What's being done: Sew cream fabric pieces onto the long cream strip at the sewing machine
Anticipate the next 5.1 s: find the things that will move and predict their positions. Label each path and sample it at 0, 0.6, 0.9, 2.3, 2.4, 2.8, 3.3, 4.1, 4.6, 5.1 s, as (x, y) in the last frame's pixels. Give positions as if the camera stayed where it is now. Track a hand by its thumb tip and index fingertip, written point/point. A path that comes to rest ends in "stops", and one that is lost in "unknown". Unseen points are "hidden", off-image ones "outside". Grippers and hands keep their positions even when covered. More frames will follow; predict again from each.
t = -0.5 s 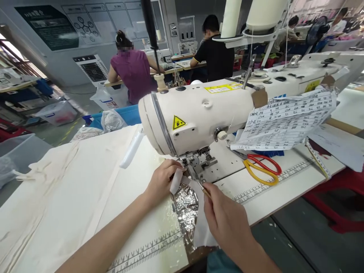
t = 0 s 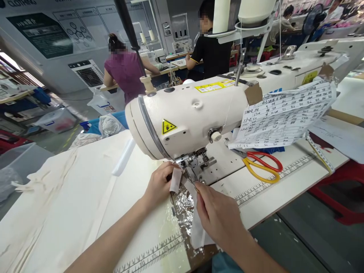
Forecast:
wooden-handled awl: (196, 187) (193, 185) (193, 185) hidden hidden hidden hidden (211, 211) (204, 199) (199, 200)
sheer cream fabric piece: (195, 209) (194, 209) (194, 209) (212, 226) (213, 226) (208, 240) (205, 241) (198, 232) (193, 223) (190, 220)
long cream strip: hidden hidden hidden hidden hidden hidden hidden (197, 198) (193, 190) (188, 190)
left hand: (179, 172)/(182, 174) (181, 172)/(181, 172) (180, 172)/(180, 174) (178, 189)/(187, 176) (178, 188)/(187, 176) (175, 186)/(186, 176) (177, 181)/(187, 174) (176, 183)/(187, 176) (179, 188)/(188, 179) (179, 184)/(184, 174)

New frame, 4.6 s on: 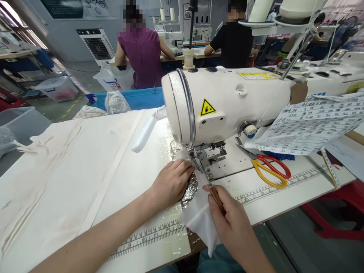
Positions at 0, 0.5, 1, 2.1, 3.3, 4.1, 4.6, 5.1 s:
wooden-handled awl: (212, 190) (209, 191) (177, 227) (203, 175) (203, 171) (202, 172) (205, 175) (209, 188)
sheer cream fabric piece: (199, 211) (196, 208) (185, 208) (191, 188) (193, 184) (191, 182) (194, 191) (202, 216)
long cream strip: (203, 180) (200, 179) (214, 202) stops
left hand: (188, 176)/(197, 170) (188, 173)/(193, 164) (189, 162)/(190, 169) (190, 159)/(191, 164) (190, 159)/(192, 162) (187, 159)/(189, 162) (188, 164)/(195, 169) (190, 177)/(198, 167)
right hand: (211, 195)/(203, 193) (208, 197)/(199, 189) (190, 232)/(174, 215) (210, 186)/(202, 175) (210, 187)/(202, 176) (207, 189)/(202, 175) (212, 195)/(206, 179) unknown

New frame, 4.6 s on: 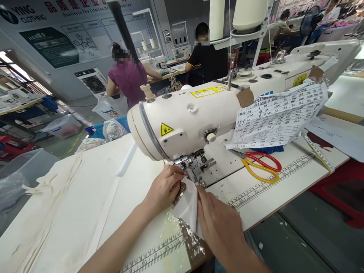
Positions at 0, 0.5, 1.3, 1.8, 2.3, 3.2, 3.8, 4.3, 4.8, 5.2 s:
wooden-handled awl: (196, 184) (201, 197) (212, 225) (206, 217) (200, 210) (197, 209) (222, 211) (224, 212) (227, 212) (212, 203)
sheer cream fabric piece: (187, 203) (199, 227) (201, 227) (199, 223) (191, 208) (184, 199) (173, 175) (169, 172) (168, 170) (166, 163)
long cream strip: (205, 211) (205, 211) hidden hidden hidden hidden (209, 215) (209, 218) stops
left hand: (178, 177)/(186, 180) (182, 189)/(189, 178) (184, 193)/(188, 176) (188, 200)/(191, 180) (186, 198)/(190, 180) (189, 197)/(190, 181) (188, 200)/(191, 182) (192, 201)/(192, 184) (193, 201)/(192, 183) (189, 193)/(188, 178)

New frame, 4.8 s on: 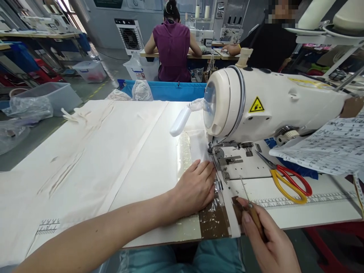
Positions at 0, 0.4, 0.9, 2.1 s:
wooden-handled awl: (251, 209) (240, 195) (218, 191) (244, 183)
sheer cream fabric piece: (198, 149) (198, 141) stops
long cream strip: (229, 208) (229, 208) (216, 176) (230, 210)
left hand: (216, 186)/(216, 170) (213, 177)/(214, 163) (207, 173)/(211, 164) (203, 164)/(209, 156)
right hand: (243, 213)/(237, 200) (239, 202)/(237, 189) (215, 188)/(210, 180) (246, 189)/(239, 176)

